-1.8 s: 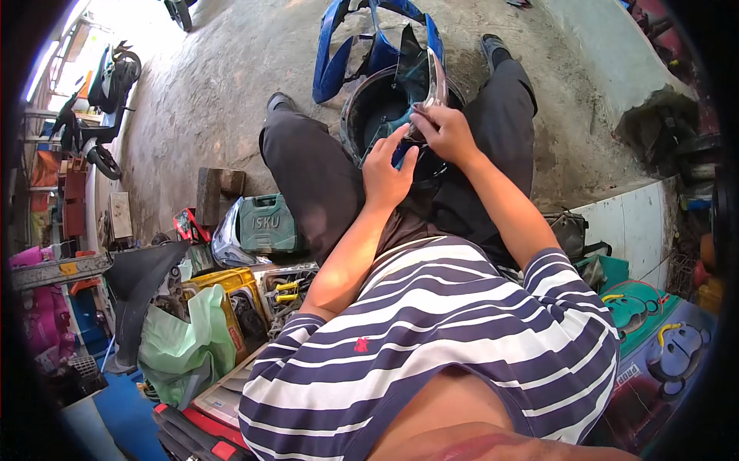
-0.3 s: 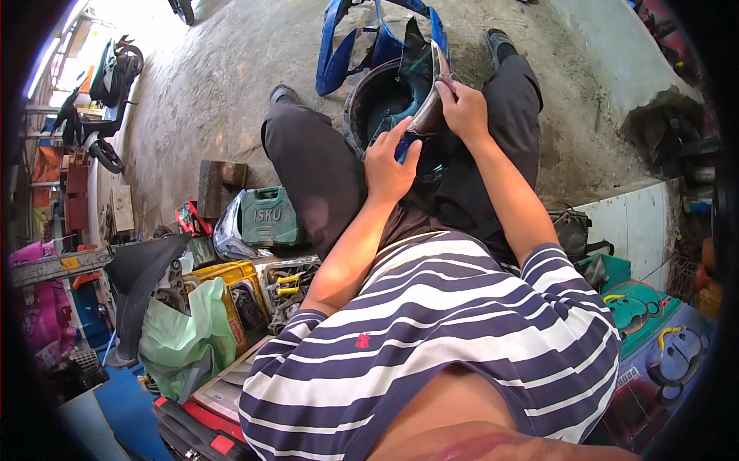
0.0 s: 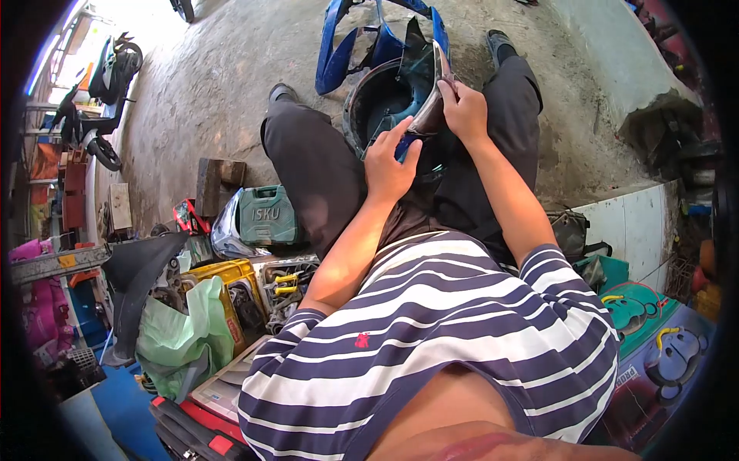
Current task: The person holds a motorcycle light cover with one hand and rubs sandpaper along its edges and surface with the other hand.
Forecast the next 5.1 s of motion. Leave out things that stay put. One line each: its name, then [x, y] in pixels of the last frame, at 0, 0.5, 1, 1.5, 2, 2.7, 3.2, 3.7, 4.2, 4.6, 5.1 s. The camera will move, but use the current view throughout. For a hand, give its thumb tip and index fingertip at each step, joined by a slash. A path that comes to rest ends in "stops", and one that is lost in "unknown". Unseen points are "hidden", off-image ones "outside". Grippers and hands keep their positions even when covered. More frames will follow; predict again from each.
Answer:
folded piece of sandpaper: [448, 81] [425, 106] [444, 79] [422, 102] [436, 91] [442, 83] [426, 96] [443, 85] [424, 100] [421, 107] [447, 80]
right hand: [433, 85]/[436, 91] [420, 104]/[424, 104] [429, 87]/[432, 88] [421, 103]/[421, 97] [423, 102]/[425, 98] [429, 93]/[430, 88] [424, 100]/[424, 92] [429, 93]/[430, 89] [422, 103]/[424, 94] [418, 110]/[421, 102] [432, 88]/[434, 84]

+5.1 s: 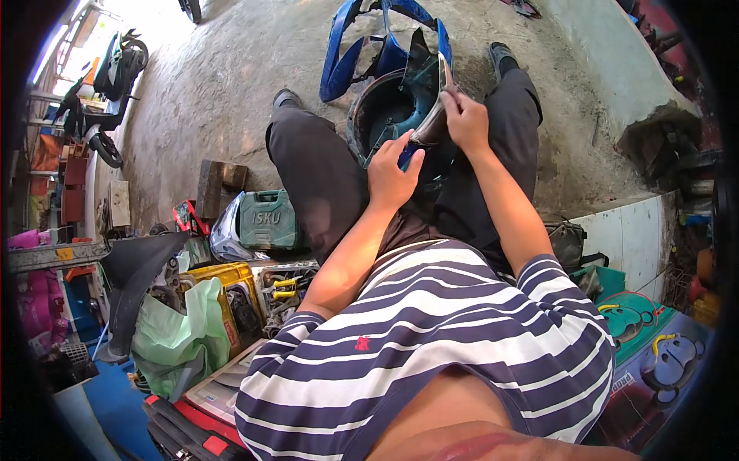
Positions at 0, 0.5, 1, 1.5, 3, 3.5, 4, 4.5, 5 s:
folded piece of sandpaper: [450, 91] [431, 106] [439, 97] [437, 98] [422, 120] [445, 91] [424, 113] [443, 92] [424, 114]
right hand: [436, 99]/[438, 95] [427, 108]/[429, 101] [428, 106]/[430, 100] [427, 108]/[430, 102] [418, 122]/[419, 115] [431, 100]/[432, 95] [421, 116]/[424, 110] [431, 98]/[434, 97] [419, 118]/[422, 115]

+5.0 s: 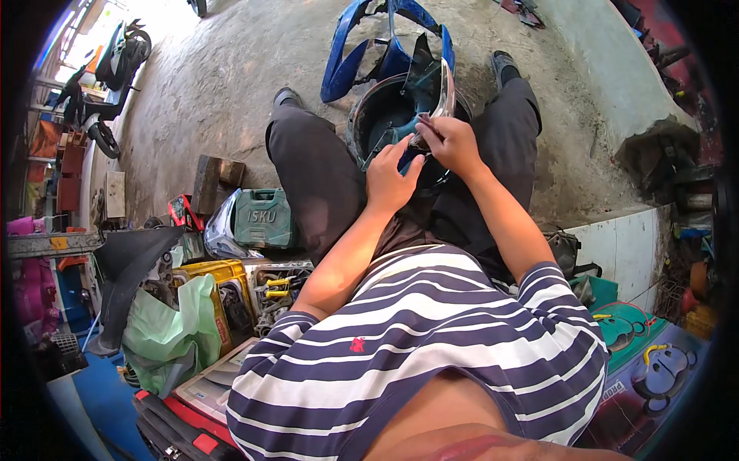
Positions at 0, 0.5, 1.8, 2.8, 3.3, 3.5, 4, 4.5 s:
folded piece of sandpaper: [425, 120] [444, 101] [440, 93] [437, 101] [428, 111] [441, 98] [429, 107] [431, 108]
right hand: [420, 124]/[423, 120] [431, 108]/[433, 104] [430, 104]/[433, 103] [427, 111]/[430, 108] [424, 117]/[427, 113] [430, 108]/[432, 105] [424, 113]/[428, 111] [426, 115]/[428, 110]

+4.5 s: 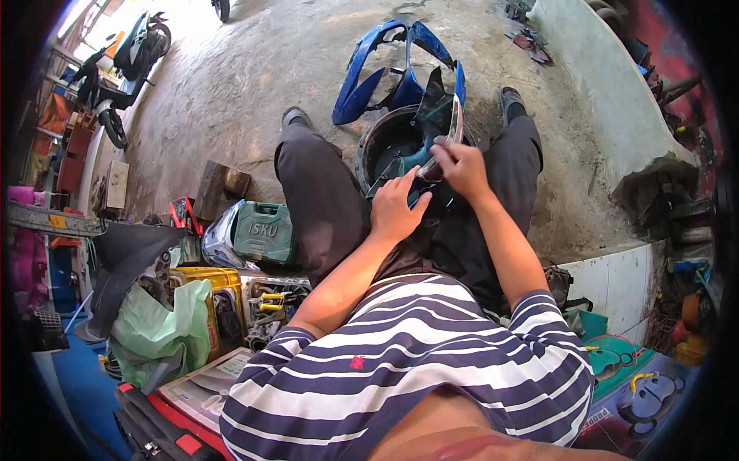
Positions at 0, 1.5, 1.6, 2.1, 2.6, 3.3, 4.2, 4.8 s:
folded piece of sandpaper: [440, 142] [443, 134] [431, 146] [454, 130] [431, 149] [429, 153] [451, 133] [452, 133]

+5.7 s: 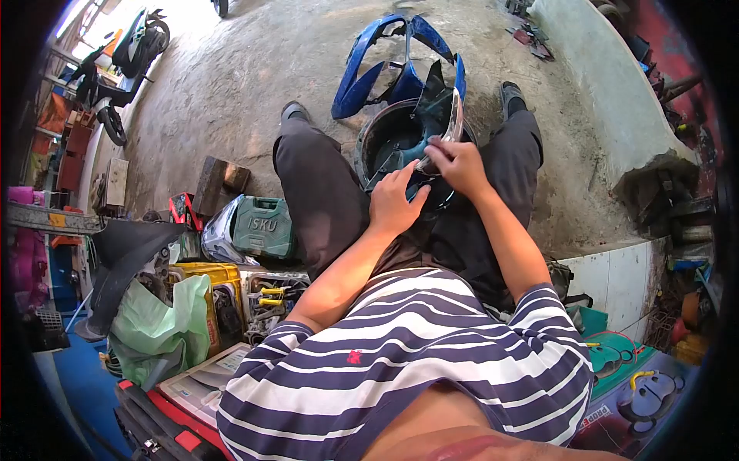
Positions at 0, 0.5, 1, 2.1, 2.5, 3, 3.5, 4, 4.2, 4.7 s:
folded piece of sandpaper: [434, 142] [450, 128] [438, 138] [451, 129] [452, 126] [441, 135] [446, 134] [454, 141] [462, 137] [464, 134]
right hand: [432, 146]/[435, 138] [439, 137]/[442, 130] [436, 142]/[438, 134] [439, 139]/[441, 132] [441, 134]/[443, 128] [434, 143]/[437, 136] [440, 138]/[442, 133] [451, 144]/[451, 131] [457, 147]/[463, 128] [458, 139]/[455, 138]

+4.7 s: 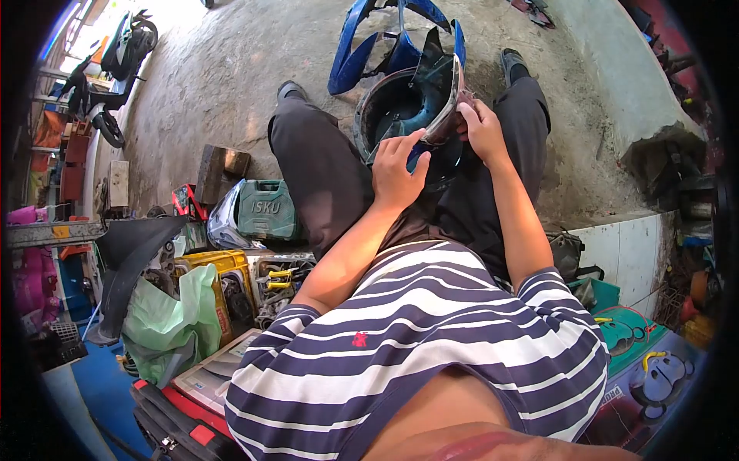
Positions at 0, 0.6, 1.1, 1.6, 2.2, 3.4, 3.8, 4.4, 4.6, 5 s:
folded piece of sandpaper: [465, 100] [454, 117] [452, 104] [437, 115] [436, 121] [436, 108] [430, 122] [432, 120] [448, 99] [430, 112]
right hand: [460, 106]/[457, 105] [450, 119]/[453, 110] [452, 113]/[454, 105] [445, 119]/[446, 111] [442, 121]/[443, 113] [441, 118]/[443, 111] [438, 123]/[440, 118] [440, 122]/[442, 115] [449, 111]/[449, 105] [443, 116]/[442, 109]

